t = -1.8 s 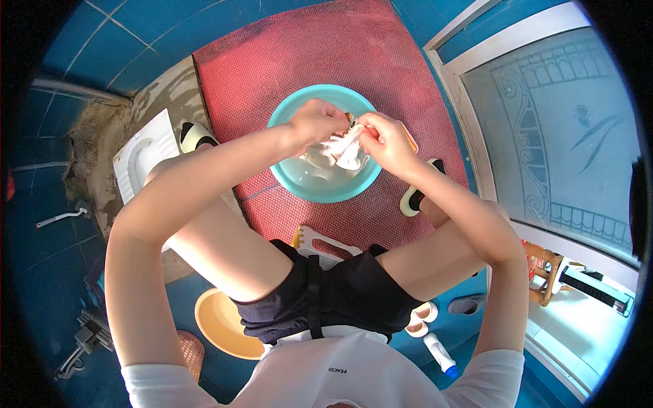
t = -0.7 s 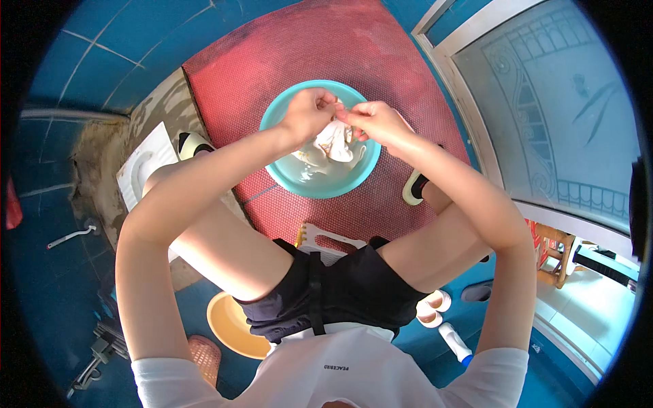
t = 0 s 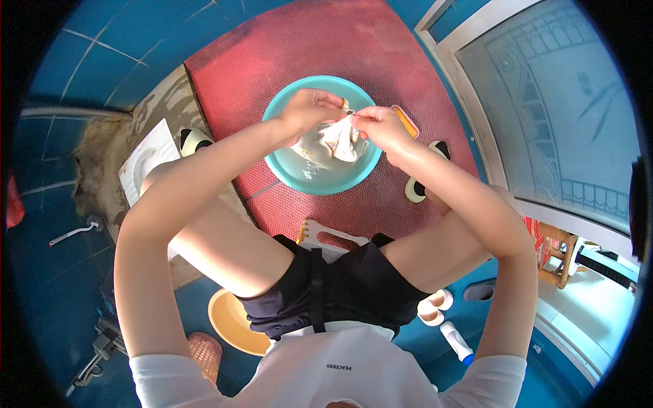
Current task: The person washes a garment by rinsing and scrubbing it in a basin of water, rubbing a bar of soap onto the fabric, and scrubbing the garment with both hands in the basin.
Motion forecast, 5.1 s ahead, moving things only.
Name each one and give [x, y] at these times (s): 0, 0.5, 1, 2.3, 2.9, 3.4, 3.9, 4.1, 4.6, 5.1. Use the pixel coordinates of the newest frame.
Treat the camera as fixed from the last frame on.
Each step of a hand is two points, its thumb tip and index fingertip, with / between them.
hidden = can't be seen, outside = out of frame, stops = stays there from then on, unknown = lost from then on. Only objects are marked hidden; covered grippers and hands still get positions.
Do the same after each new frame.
white patterned garment: [334, 140] [328, 136] [338, 132] [331, 137] [330, 137] [333, 141] [329, 139] [329, 132] [316, 121] [314, 126]
left hand: [344, 113]/[344, 107] [327, 94]/[327, 90] [347, 102]/[345, 107] [328, 109]/[325, 106] [332, 104]/[329, 99] [341, 115]/[338, 106] [333, 102]/[338, 94] [326, 72]/[326, 79] [311, 56]/[319, 57] [297, 58]/[308, 55]
right hand: [350, 118]/[349, 120] [346, 128]/[344, 128] [365, 104]/[360, 111] [340, 112]/[332, 113] [342, 113]/[335, 110] [348, 114]/[342, 112] [340, 126]/[332, 123] [351, 118]/[343, 120] [343, 129]/[350, 123] [321, 114]/[321, 119]

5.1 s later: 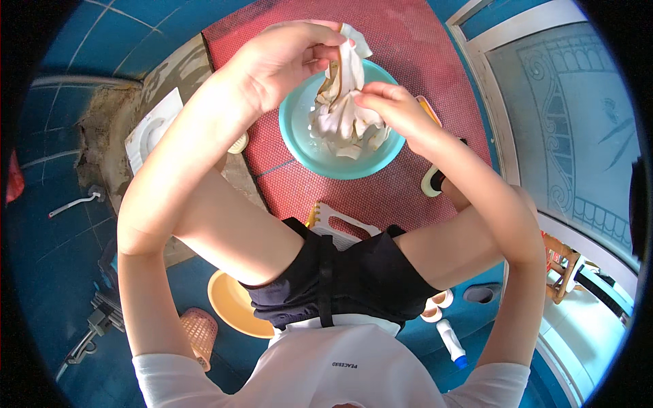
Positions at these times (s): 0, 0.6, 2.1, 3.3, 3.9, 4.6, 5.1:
white patterned garment: [346, 107] [349, 107] [363, 120] [364, 112] [371, 116] [357, 117] [361, 115]
left hand: [338, 32]/[349, 31] [327, 39]/[344, 35] [365, 91]/[364, 86] [360, 29]/[370, 34] [376, 83]/[372, 76] [352, 50]/[353, 54] [363, 35]/[371, 39]
right hand: [354, 96]/[351, 101] [358, 94]/[366, 92] [378, 92]/[370, 93] [369, 96]/[371, 95] [384, 80]/[375, 80] [374, 104]/[362, 102] [365, 102]/[370, 97]

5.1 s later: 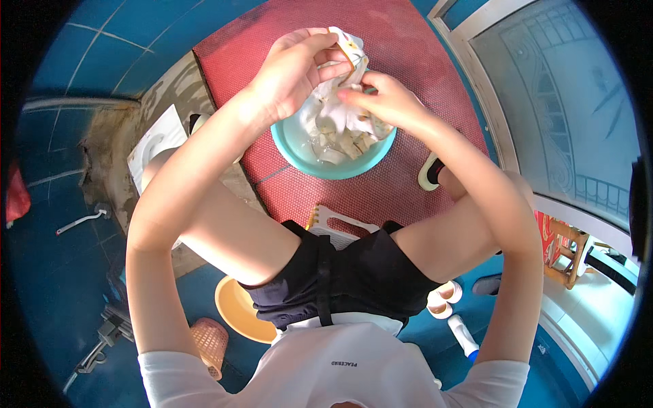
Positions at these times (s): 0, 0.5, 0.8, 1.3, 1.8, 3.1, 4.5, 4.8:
left hand: [330, 35]/[340, 37] [310, 29]/[324, 25] [335, 71]/[338, 68] [339, 76]/[341, 73] [339, 84]/[339, 85] [300, 47]/[305, 51] [322, 85]/[325, 82] [327, 43]/[324, 39]
right hand: [344, 99]/[351, 95] [353, 78]/[348, 80] [353, 76]/[342, 79] [352, 80]/[340, 85] [349, 94]/[346, 101] [382, 87]/[374, 91] [385, 126]/[380, 121] [380, 98]/[369, 88]

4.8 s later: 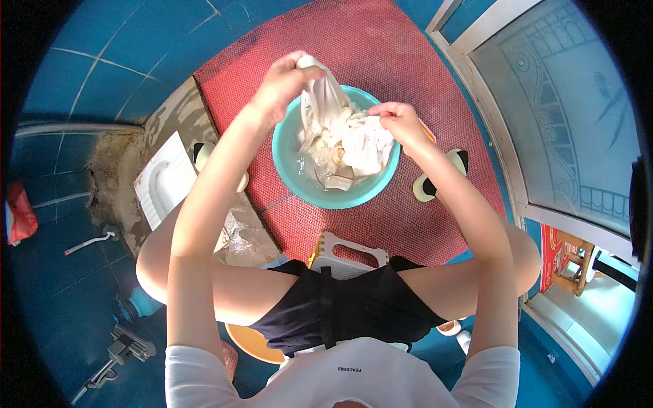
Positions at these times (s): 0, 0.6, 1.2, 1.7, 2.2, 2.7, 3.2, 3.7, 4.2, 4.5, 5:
white patterned garment: [341, 136] [334, 150] [339, 153] [337, 164] [328, 166] [344, 155] [361, 119] [349, 121] [336, 152] [341, 153] [345, 154]
left hand: [322, 75]/[320, 70] [319, 177]/[312, 182] [314, 140]/[309, 143] [330, 146]/[329, 131] [302, 190]/[307, 181] [340, 165]/[348, 149] [313, 119]/[308, 121] [272, 76]/[289, 85] [305, 143]/[305, 141] [310, 152]/[309, 145] [309, 155]/[310, 153]
right hand: [380, 126]/[369, 116] [353, 176]/[355, 169] [365, 137]/[363, 132] [345, 211]/[346, 207] [350, 188]/[349, 176] [359, 122]/[357, 125] [469, 59]/[454, 56] [450, 64]/[437, 66] [372, 143]/[370, 122] [384, 143]/[387, 134] [394, 136]/[395, 134]

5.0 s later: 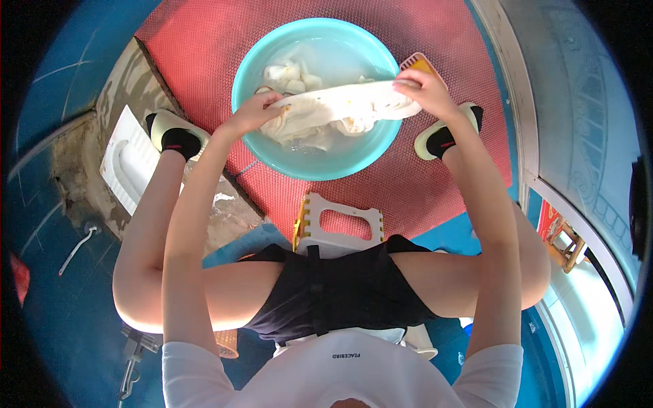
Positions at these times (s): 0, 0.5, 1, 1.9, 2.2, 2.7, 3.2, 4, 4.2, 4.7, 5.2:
yellow bar of soap: [423, 69] [423, 69] [423, 69] [423, 69] [423, 69] [415, 74] [413, 76] [468, 57] [475, 54] [403, 40] [396, 96]
left hand: [284, 110]/[286, 106] [318, 105]/[321, 98] [326, 99]/[326, 97] [323, 99]/[322, 96] [321, 101]/[321, 96] [321, 98]/[320, 99] [326, 105]/[344, 108] [301, 208]/[302, 205] [304, 151]/[308, 143] [278, 109]/[269, 106] [292, 131]/[295, 117]
right hand: [397, 86]/[398, 82] [423, 87]/[434, 70] [417, 85]/[430, 66] [411, 83]/[428, 64] [417, 82]/[429, 70] [421, 82]/[428, 67] [412, 84]/[419, 65] [476, 57]/[468, 51] [488, 59]/[469, 42] [419, 39]/[377, 19] [398, 122]/[371, 103]

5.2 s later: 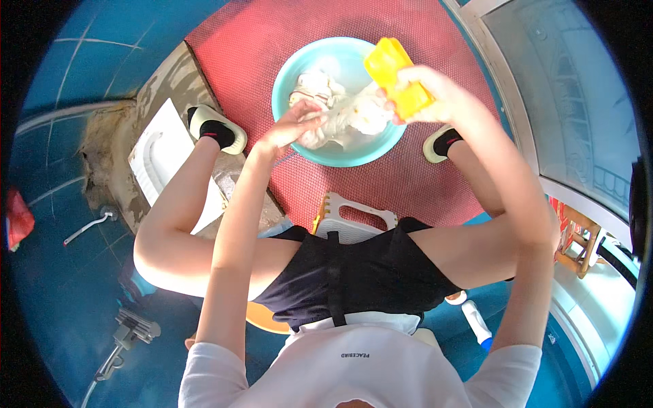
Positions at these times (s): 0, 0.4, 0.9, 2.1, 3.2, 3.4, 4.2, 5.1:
white patterned garment: [341, 111] [338, 113] [344, 111] [342, 96] [334, 91] [335, 107] [337, 121] [339, 95]
yellow bar of soap: [398, 79] [456, 80] [443, 71] [436, 63] [333, 24] [328, 39] [318, 58] [347, 20]
left hand: [318, 121]/[321, 111] [328, 146]/[333, 147] [325, 110]/[328, 98] [305, 74]/[329, 67] [306, 40]/[347, 31] [310, 49]/[346, 39] [311, 48]/[349, 40] [304, 41]/[347, 30]
right hand: [399, 87]/[380, 83] [455, 98]/[433, 84] [438, 90]/[422, 82] [427, 86]/[413, 61] [322, 54]/[314, 19] [322, 64]/[316, 30] [317, 73]/[313, 38] [328, 47]/[330, 17]

